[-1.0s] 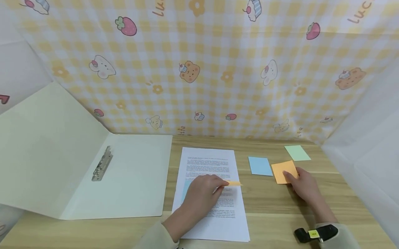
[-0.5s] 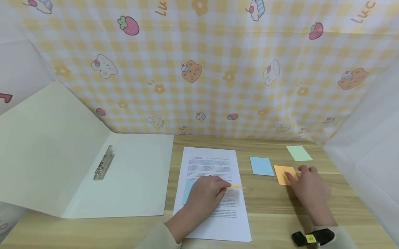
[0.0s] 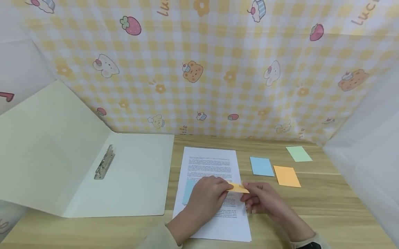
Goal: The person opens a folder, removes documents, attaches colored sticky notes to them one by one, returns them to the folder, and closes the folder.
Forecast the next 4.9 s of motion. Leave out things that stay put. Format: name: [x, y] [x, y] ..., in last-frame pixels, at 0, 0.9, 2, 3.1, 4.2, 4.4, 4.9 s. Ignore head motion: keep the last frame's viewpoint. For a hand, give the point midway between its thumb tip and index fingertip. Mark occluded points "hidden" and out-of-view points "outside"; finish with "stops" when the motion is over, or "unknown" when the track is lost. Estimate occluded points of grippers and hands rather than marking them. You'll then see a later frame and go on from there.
single orange sticky note: [237, 188] [231, 199] [225, 198] [224, 197] [225, 194] [225, 195] [222, 197]
left hand: [229, 191] [217, 191] [202, 191] [211, 196] [209, 202] stops
right hand: [240, 190] [234, 193] [229, 190] [229, 191] [212, 196] [210, 200] [225, 201]

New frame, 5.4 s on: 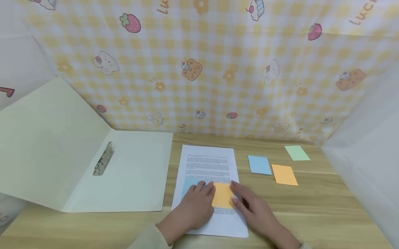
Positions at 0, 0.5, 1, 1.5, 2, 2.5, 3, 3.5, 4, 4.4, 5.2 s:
single orange sticky note: [223, 195] [223, 195] [223, 195] [223, 192] [191, 177] hidden hidden hidden hidden hidden hidden
printed white document page: [209, 190] [209, 190] [209, 190] [209, 191] [202, 172] [169, 172] [148, 169] [144, 170] [141, 174] stops
left hand: [214, 199] [232, 207] unknown
right hand: [229, 194] [234, 191] [238, 187] [248, 180] [225, 198] [225, 198] [225, 198] [225, 197] [226, 196] [229, 194] [282, 159]

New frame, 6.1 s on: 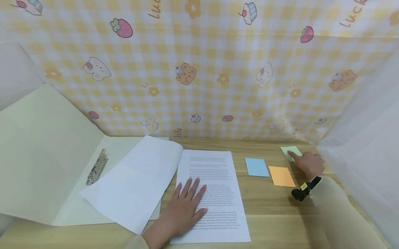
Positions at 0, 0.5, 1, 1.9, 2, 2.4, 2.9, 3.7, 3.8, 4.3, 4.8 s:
green sticky note pad: [291, 153] [292, 153] [295, 156] [294, 156] [288, 159] [266, 178] [234, 201] [233, 204] [233, 204] [233, 204] [230, 207]
right hand: [295, 159] [294, 162] [296, 160] [292, 154] [285, 156] [266, 168] [235, 188] [231, 191] [231, 191] [231, 189] [226, 196]

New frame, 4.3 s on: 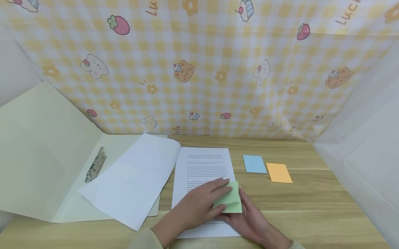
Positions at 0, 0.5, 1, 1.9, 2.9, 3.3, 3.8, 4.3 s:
single green sticky note: hidden [228, 189] [219, 185] [203, 170] [197, 177] [198, 184] stops
left hand: [227, 200] [222, 194] [214, 182] [195, 166] [190, 181] [192, 187] [193, 188] [193, 191]
right hand: [229, 186] [224, 193] [218, 197] stops

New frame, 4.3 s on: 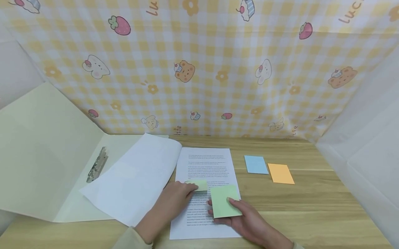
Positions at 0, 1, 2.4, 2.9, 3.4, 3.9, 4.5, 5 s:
green sticky note pad: [226, 201] [293, 173] [307, 179] [310, 181] stops
single green sticky note: [198, 185] [198, 188] [199, 189] [198, 192] [198, 191] [190, 192] stops
left hand: [194, 191] [194, 194] [193, 197] [194, 200] [191, 198] [190, 198] [191, 197] [188, 200]
right hand: [219, 198] [296, 171] [317, 176] [264, 171] [203, 195] [183, 201] [181, 201] [190, 196]

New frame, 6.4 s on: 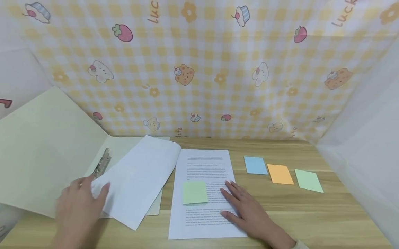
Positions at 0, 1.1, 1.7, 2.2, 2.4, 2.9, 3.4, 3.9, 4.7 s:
printed white document page: [138, 181] [136, 179] [151, 175] [175, 178] [188, 181] [203, 186] [205, 189] [206, 192] [206, 192]
left hand: [98, 181] [86, 184] [106, 179] [144, 181] [163, 183] [193, 193] [214, 205] [229, 219] [177, 177]

